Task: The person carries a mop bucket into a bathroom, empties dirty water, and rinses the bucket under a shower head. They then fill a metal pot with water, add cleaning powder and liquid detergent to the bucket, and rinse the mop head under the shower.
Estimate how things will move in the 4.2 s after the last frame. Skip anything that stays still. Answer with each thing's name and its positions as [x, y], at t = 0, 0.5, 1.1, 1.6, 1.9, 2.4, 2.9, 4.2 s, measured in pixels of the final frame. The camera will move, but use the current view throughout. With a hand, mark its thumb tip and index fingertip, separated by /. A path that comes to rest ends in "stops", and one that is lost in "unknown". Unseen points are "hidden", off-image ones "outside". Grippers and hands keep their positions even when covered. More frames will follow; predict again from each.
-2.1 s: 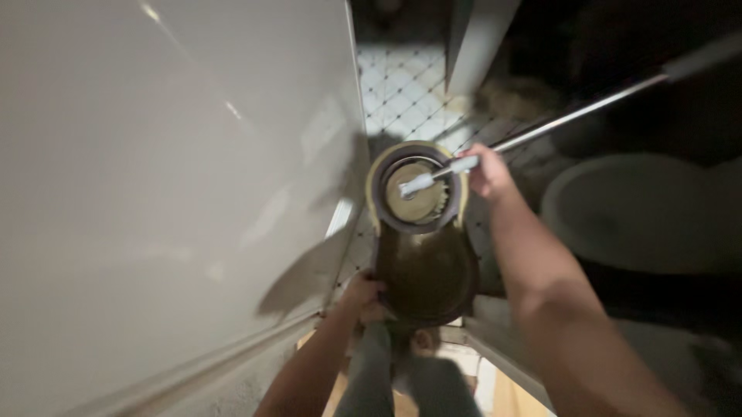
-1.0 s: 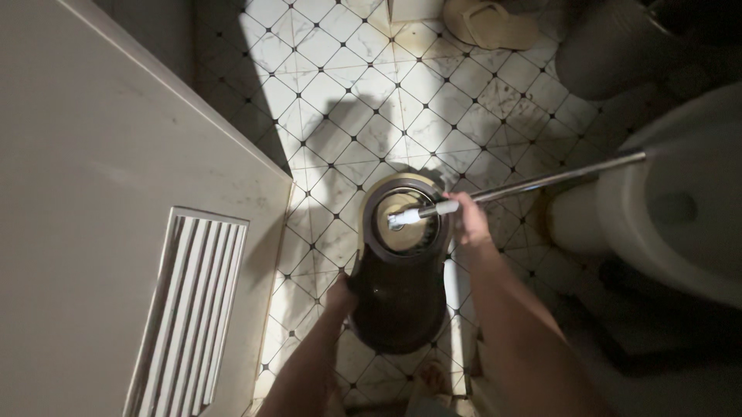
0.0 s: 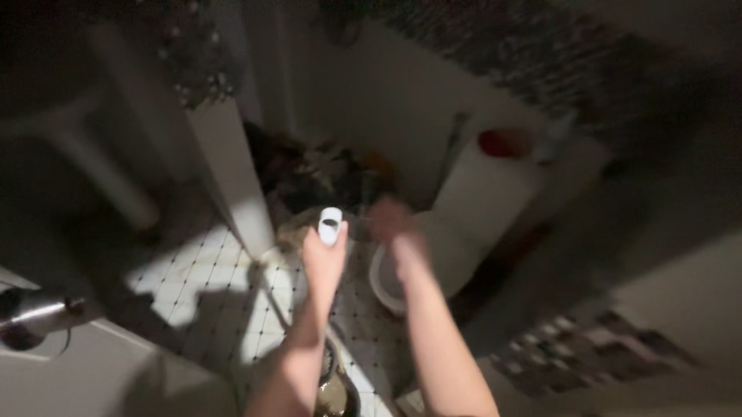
spin mop with metal pole: [326, 261] [335, 277] [307, 302] [308, 306] [311, 312] [300, 285] [347, 278] [370, 297]
left hand: [341, 226]/[328, 234] [352, 252]/[341, 256] [321, 272]/[309, 266] [322, 287]/[296, 276] [311, 323]/[277, 292] [304, 305]/[277, 275] [297, 326]/[280, 313] [301, 348]/[294, 335]
right hand: [403, 207]/[394, 195] [526, 171]/[512, 152] [593, 99]/[574, 72] [326, 312]/[313, 261] [302, 287]/[305, 266] [290, 256]/[295, 245] [336, 270]/[340, 272] [342, 309]/[344, 311]

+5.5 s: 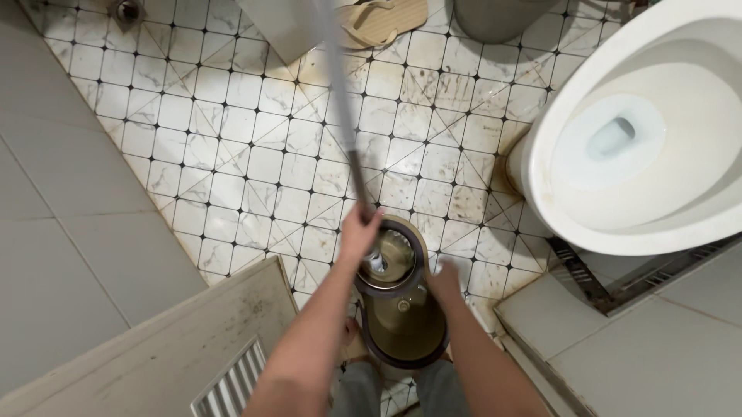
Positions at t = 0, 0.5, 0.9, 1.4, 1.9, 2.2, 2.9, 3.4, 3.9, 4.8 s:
beige spin mop bucket: [400, 294] [394, 293] [392, 295] [394, 292] [394, 292] [401, 297] [396, 137] outside outside outside
spin mop with metal pole: [357, 180] [236, 190] [186, 236] [208, 221] [222, 223] outside hidden hidden outside outside
left hand: [381, 213]/[369, 211] [313, 201]/[311, 217] [289, 225]/[286, 240] [296, 210]/[292, 226] [326, 219]/[322, 248] [230, 256]/[245, 317] unknown
right hand: [422, 267]/[442, 257] [410, 253]/[420, 228] [404, 245]/[415, 223] [430, 320]/[434, 316] [424, 306]/[426, 315] [412, 281]/[406, 288] [416, 58]/[402, 68] outside outside outside

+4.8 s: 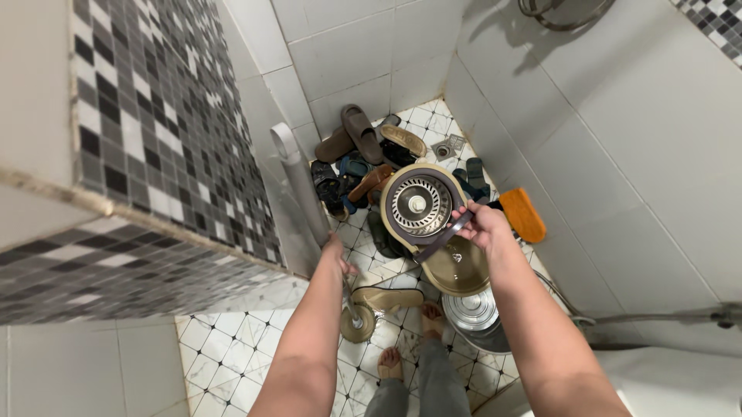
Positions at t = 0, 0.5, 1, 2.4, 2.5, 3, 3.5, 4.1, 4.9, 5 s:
beige spin mop bucket: [436, 229] [448, 210] [465, 188] [427, 113] [428, 107] [444, 80] [442, 64] [443, 34] [454, 23] [450, 30]
spin mop with metal pole: [327, 241] [388, 150] stops
left hand: [333, 231]/[336, 249] [400, 187]/[376, 186] [428, 217]/[415, 220] [415, 101]/[403, 105] [417, 94]/[406, 99] [437, 67]/[426, 66] [440, 62]/[431, 59] [448, 49]/[444, 49] [456, 54]/[454, 54] [450, 53]/[447, 54]
right hand: [471, 202]/[464, 205] [483, 170]/[483, 176] [474, 148]/[476, 153] [461, 215]/[466, 196] [459, 225]/[460, 212] [457, 229]/[455, 221] [488, 111]/[493, 89] [513, 85]/[517, 65] [517, 96]/[520, 80] [520, 92]/[523, 77]

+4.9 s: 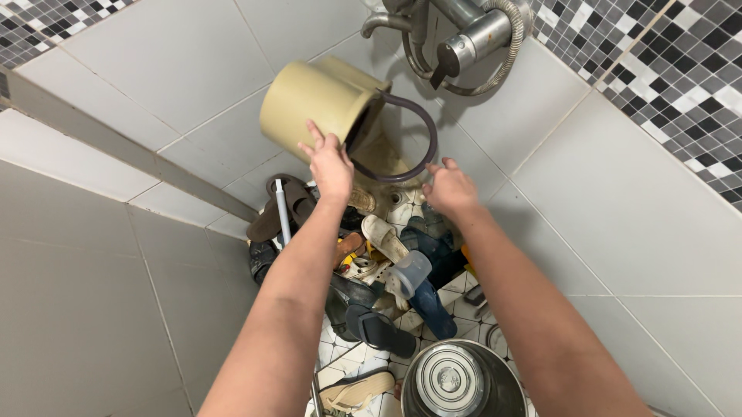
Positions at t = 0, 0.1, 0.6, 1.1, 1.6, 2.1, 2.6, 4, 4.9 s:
beige spin mop bucket: [327, 114] [327, 120] [359, 172] [378, 188] [385, 185] [369, 167] [351, 123] [342, 97] [354, 120]
left hand: [341, 148]/[337, 149] [335, 146]/[330, 149] [318, 208]/[320, 207] [336, 234]/[343, 235] [345, 236]/[350, 235] [333, 217]/[339, 217] [321, 173]/[323, 174] [320, 157]/[324, 158] [330, 186]/[335, 182]
right hand: [427, 189]/[429, 163] [430, 184]/[432, 159] [439, 114]/[453, 88] [427, 121]/[421, 91] [468, 159]/[465, 151] [439, 204]/[441, 194] [417, 160]/[414, 150] [419, 182]/[412, 170] [402, 188]/[405, 184]

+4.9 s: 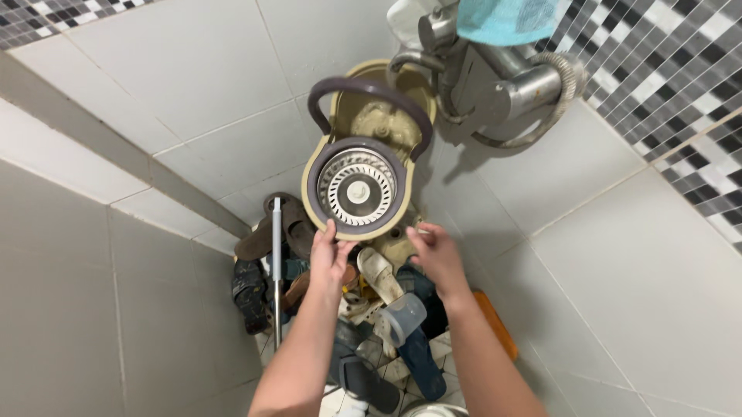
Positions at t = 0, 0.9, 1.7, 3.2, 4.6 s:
beige spin mop bucket: [366, 153] [382, 154] [375, 155] [371, 192] [343, 139]
left hand: [331, 219]/[337, 215] [320, 305]/[315, 294] [291, 283]/[291, 278] [298, 218]/[281, 205] [379, 194]/[372, 184]
right hand: [410, 235]/[413, 229] [400, 216]/[416, 197] [385, 212]/[396, 196] [379, 228]/[373, 228] [353, 201]/[341, 199]

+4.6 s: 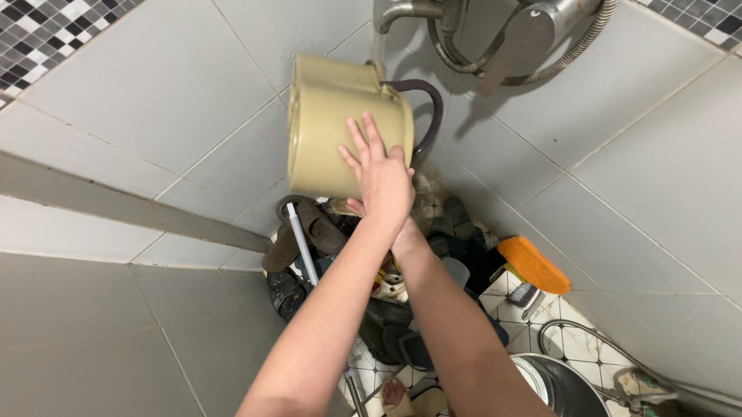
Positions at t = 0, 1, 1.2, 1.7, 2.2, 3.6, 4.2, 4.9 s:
beige spin mop bucket: [350, 125] [370, 136] [369, 139] [371, 143] [372, 150] [355, 129] [364, 120] [358, 125]
left hand: [410, 173]/[399, 164] [361, 250]/[355, 251] [362, 255]/[356, 259] [345, 217]/[331, 214] [341, 121]/[324, 93] [303, 180]/[293, 171] [305, 187]/[295, 180] [301, 192]/[294, 185]
right hand: [375, 186]/[361, 188] [396, 186]/[413, 174] [400, 196]/[418, 181] [394, 183]/[398, 176] [402, 190]/[413, 183] [386, 178]/[415, 160] [391, 184]/[415, 169] [384, 184]/[411, 176]

